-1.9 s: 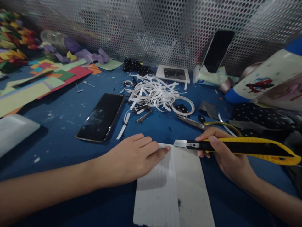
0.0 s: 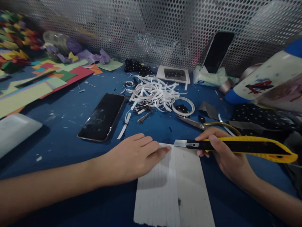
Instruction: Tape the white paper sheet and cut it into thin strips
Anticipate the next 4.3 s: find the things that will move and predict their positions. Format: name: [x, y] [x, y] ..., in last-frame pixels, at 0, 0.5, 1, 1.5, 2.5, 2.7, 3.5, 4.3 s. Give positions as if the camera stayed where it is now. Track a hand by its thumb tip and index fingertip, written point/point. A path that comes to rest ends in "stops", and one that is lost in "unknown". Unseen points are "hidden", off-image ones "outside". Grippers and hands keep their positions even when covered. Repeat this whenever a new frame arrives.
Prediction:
yellow and black utility knife: [240, 146] [240, 145] [241, 145] [239, 146] [240, 147] [239, 147] [236, 157] [239, 158]
right hand: [208, 134]/[199, 141] [209, 133]/[198, 141] [210, 133]/[198, 140] [208, 134]/[198, 141] [208, 137]/[198, 145] [207, 138]/[197, 147] [206, 154]/[197, 164] [209, 153]/[198, 163]

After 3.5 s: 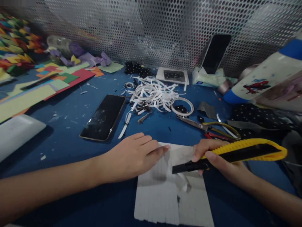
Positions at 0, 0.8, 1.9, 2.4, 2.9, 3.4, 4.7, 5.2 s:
yellow and black utility knife: [232, 154] [234, 155] [235, 174] [239, 187] [251, 177] [250, 168] [249, 171] [251, 160]
thin white paper strip: [182, 180] [177, 180] [187, 208] [190, 217] [188, 202] [196, 213] hidden hidden
left hand: [159, 153]/[165, 150] [158, 156]/[165, 150] [155, 158]/[168, 149] [155, 157]/[168, 148] [157, 158]/[166, 156] [188, 200]/[188, 197] [168, 129]/[174, 125] [158, 162]/[164, 155]
right hand: [203, 152]/[195, 162] [206, 151]/[196, 161] [207, 184]/[199, 192] [206, 202]/[203, 211] [219, 178]/[209, 193] [212, 160]/[204, 174] [215, 162]/[206, 175] [216, 144]/[202, 146]

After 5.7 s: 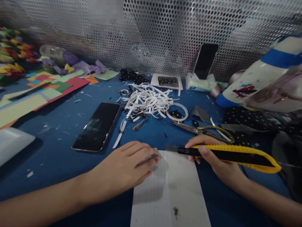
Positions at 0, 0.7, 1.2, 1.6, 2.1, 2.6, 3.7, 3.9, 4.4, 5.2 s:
right hand: [196, 146]/[187, 148] [198, 143]/[189, 146] [198, 144]/[189, 148] [199, 142]/[190, 147] [197, 142]/[188, 147] [197, 142]/[189, 146] [198, 142]/[189, 147] [199, 141]/[189, 147] [200, 140]/[191, 145] [198, 142]/[189, 147]

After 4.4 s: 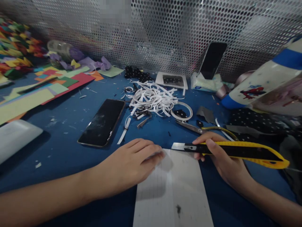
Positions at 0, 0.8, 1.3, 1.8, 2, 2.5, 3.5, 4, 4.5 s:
yellow and black utility knife: [233, 150] [230, 151] [230, 151] [232, 150] [231, 150] [229, 152] [230, 159] [239, 159] [233, 144]
left hand: [154, 161]/[165, 156] [154, 162]/[165, 157] [155, 161]/[165, 157] [154, 162]/[165, 156] [155, 162]/[165, 157] [155, 162]/[165, 157] [156, 163]/[165, 157] [148, 144]/[145, 114] [154, 165]/[159, 138]
right hand: [205, 140]/[196, 144] [203, 142]/[194, 146] [203, 142]/[194, 148] [207, 138]/[197, 145] [204, 139]/[194, 145] [202, 143]/[193, 148] [205, 156]/[194, 163] [213, 149]/[199, 155] [206, 139]/[222, 157]

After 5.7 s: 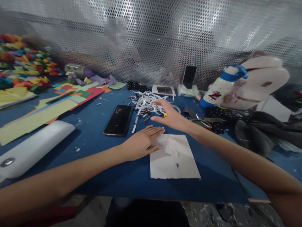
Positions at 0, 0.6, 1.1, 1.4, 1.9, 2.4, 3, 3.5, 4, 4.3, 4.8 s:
thin white paper strip: [173, 149] [173, 149] [173, 149] [173, 149] [173, 149] [173, 149] [173, 149] [173, 149] [173, 149] [179, 149] [180, 151]
left hand: [161, 148]/[166, 131] [161, 151]/[164, 135] [161, 150]/[162, 137] [160, 150]/[164, 134] [161, 149]/[167, 134] [159, 150]/[163, 137] [158, 151]/[159, 140] [161, 150]/[168, 135] [161, 149]/[167, 142] [160, 145]/[164, 140] [115, 104]/[120, 105]
right hand: [152, 118]/[151, 103] [113, 127]/[118, 98] [113, 128]/[118, 99] [118, 109]/[121, 95] [168, 118]/[170, 114] [149, 126]/[143, 123] [129, 132]/[124, 130] [165, 119]/[170, 115] [169, 146]/[176, 141] [173, 147]/[176, 147] [173, 148]/[177, 149]

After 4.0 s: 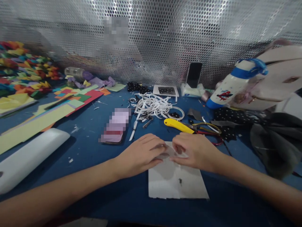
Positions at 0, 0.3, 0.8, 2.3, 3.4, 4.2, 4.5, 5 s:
thin white paper strip: [176, 164] [182, 160] [183, 162] [179, 160] [182, 162] [182, 162] [183, 166] [189, 174]
left hand: [162, 161]/[168, 152] [160, 157]/[165, 150] [110, 110]/[116, 110] [119, 121]/[125, 119] [170, 204]/[168, 178] [165, 187]/[168, 171] [163, 180]/[169, 170] [163, 181]/[170, 171]
right hand: [171, 157]/[179, 151] [175, 158]/[179, 159] [175, 160]/[181, 161] [178, 154]/[188, 161] [178, 160]/[180, 160] [179, 161]/[182, 162] [181, 163]/[181, 166] [204, 172]/[209, 175]

